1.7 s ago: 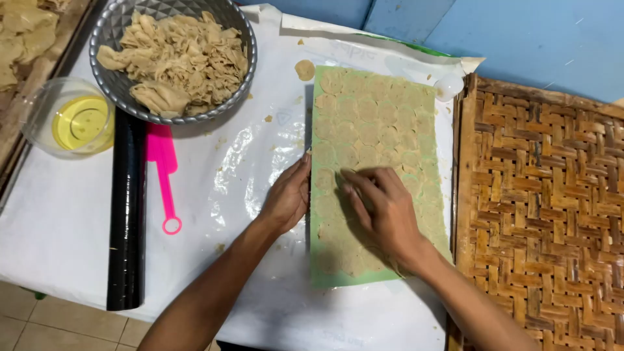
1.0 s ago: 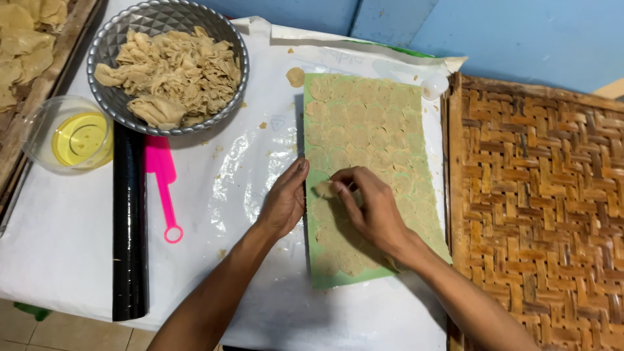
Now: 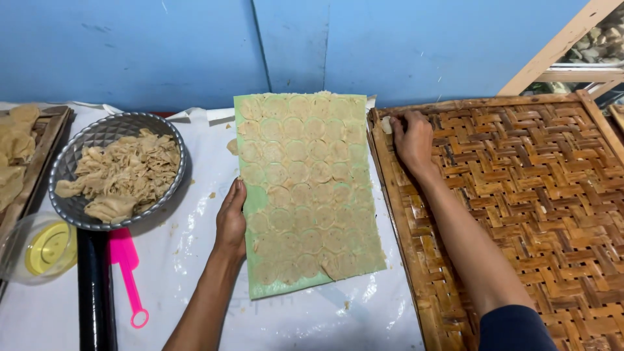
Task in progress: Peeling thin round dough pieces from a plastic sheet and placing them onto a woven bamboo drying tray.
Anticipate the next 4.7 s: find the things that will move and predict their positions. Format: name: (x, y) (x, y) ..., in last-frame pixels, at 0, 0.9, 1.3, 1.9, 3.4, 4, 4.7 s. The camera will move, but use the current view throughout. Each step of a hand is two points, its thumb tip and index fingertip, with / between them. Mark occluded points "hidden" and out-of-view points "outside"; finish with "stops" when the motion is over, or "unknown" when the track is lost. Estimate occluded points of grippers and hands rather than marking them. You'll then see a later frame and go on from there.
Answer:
thin round dough piece: (253, 174) (253, 171) (253, 172) (295, 165) (396, 131) stops
thin round dough piece: hidden hidden hidden hidden (252, 153) (262, 150) (274, 147)
left hand: (239, 185)/(245, 174) (236, 183)/(253, 169) (225, 180)/(257, 166) (232, 180)/(264, 168) (269, 185)/(269, 165) (257, 181)/(261, 165) (248, 170)/(258, 157)
right hand: (394, 119)/(397, 118) (260, 174)/(248, 165) (256, 173)/(256, 170) (301, 159)/(299, 153) (282, 184)/(274, 170) (183, 151)/(194, 157) (285, 145)/(285, 137)

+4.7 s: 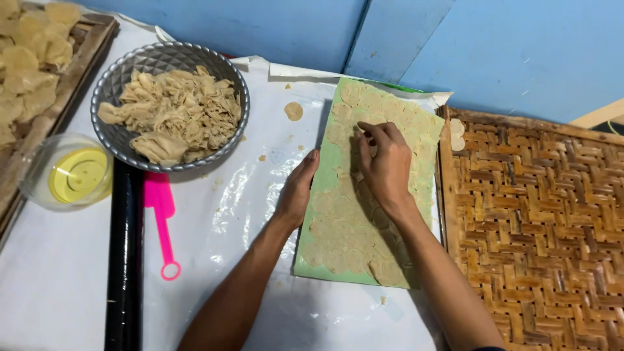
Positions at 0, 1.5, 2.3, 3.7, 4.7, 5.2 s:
green plastic sheet with cut dough: (371, 185) (385, 193) (380, 189) (383, 194) (383, 192) (379, 186)
thin round dough piece: (363, 134) (460, 165) (466, 158) stops
thin round dough piece: hidden (357, 168) (355, 167) (371, 156) (465, 175) (467, 173)
left hand: (322, 150)/(322, 138) (323, 161)/(336, 155) (322, 161)/(331, 153) (327, 163)/(335, 154) (323, 162)/(336, 156) (323, 159)/(334, 149)
right hand: (360, 133)/(360, 125) (472, 164)/(473, 161) (370, 177)/(366, 165) (379, 160)/(380, 153) (473, 172)/(477, 167) (337, 210)/(329, 197)

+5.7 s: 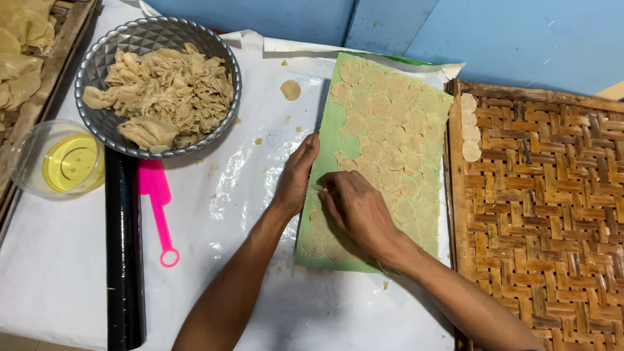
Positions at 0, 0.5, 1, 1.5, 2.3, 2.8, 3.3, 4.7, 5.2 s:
thin round dough piece: (321, 190) (327, 183) (454, 173) (471, 168) stops
thin round dough piece: hidden hidden (348, 172) (349, 172) (343, 176) (351, 176) (439, 198) (475, 185) (475, 185)
left hand: (320, 139)/(327, 126) (317, 139)/(331, 129) (313, 141)/(329, 132) (313, 141)/(327, 133) (316, 141)/(330, 132) (316, 143)/(331, 136) (315, 144)/(329, 138) (315, 144)/(331, 140) (319, 143)/(334, 138)
right hand: (319, 193)/(325, 186) (339, 183)/(335, 177) (463, 180)/(465, 174) (479, 170)/(488, 157) (346, 172)/(348, 167) (359, 176)/(358, 172) (441, 201)/(442, 196) (349, 201)/(344, 191) (348, 198)/(351, 190)

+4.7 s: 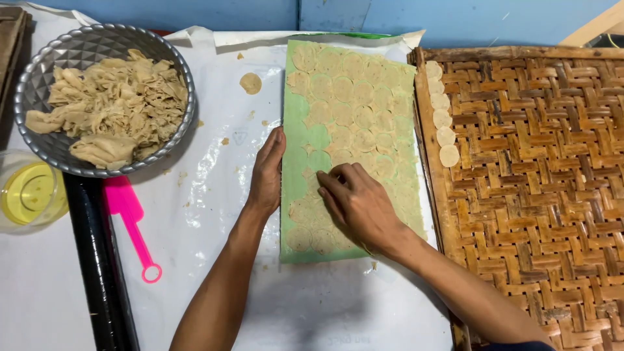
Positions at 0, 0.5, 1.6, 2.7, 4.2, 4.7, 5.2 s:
green plastic sheet with cut dough: (350, 153) (353, 153) (353, 154) (353, 151) (353, 156) (355, 162) (347, 171)
thin round dough piece: (325, 185) (325, 182) (430, 189) (451, 177) stops
thin round dough piece: (301, 212) (303, 211) (309, 209) (304, 209) (365, 164) (435, 110) (444, 74)
thin round dough piece: (299, 82) (304, 82) (305, 81) (300, 81) (302, 80) (307, 81) (294, 95)
right hand: (324, 190)/(317, 179) (322, 186)/(324, 178) (439, 190)/(440, 185) (323, 209)/(317, 201) (376, 159)/(372, 152) (433, 112)/(436, 107) (445, 70)/(447, 67)

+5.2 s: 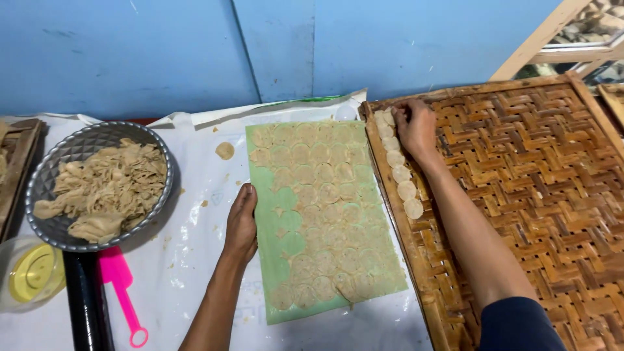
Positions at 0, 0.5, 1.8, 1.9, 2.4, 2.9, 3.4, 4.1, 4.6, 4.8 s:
green plastic sheet with cut dough: (320, 214) (320, 203) stops
thin round dough piece: (260, 156) (266, 143) (260, 144) (259, 143) (259, 150) (363, 137) (399, 125) stops
left hand: (249, 190)/(262, 191) (248, 155)/(262, 149) (251, 152)/(266, 145) stops
right hand: (394, 113)/(395, 110) (400, 106)/(400, 100) (267, 146)/(267, 139) (266, 146)/(266, 137) (270, 151)/(269, 145) (371, 136)/(372, 131) (408, 122)/(406, 118) (393, 120)/(398, 110) (288, 172)/(285, 159) (288, 165)/(291, 159)

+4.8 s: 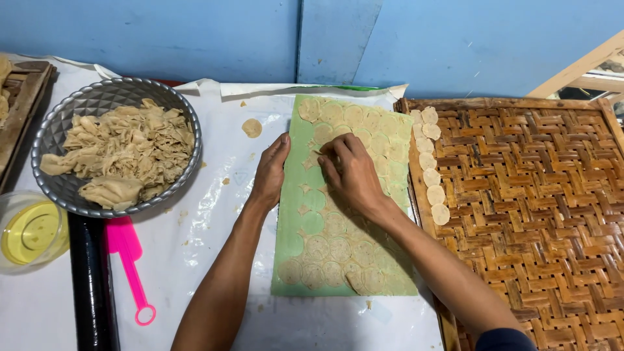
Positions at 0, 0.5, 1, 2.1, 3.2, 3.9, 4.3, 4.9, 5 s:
thin round dough piece: (321, 155) (326, 166) (417, 155) (319, 155) (459, 129) (442, 142) (438, 147) stops
left hand: (286, 137)/(300, 130) (288, 138)/(303, 129) (289, 137)/(302, 129) (298, 146)/(304, 132) (307, 153)/(286, 134) (308, 151)/(310, 150) (308, 152)/(311, 152) (291, 144)/(275, 119) (288, 141)/(288, 123)
right hand: (321, 158)/(325, 152) (331, 165)/(331, 159) (420, 155)/(421, 150) (325, 153)/(323, 149) (467, 129)/(468, 127) (445, 141)/(442, 138) (442, 147)/(443, 141) (424, 152)/(428, 145) (387, 169)/(388, 161)

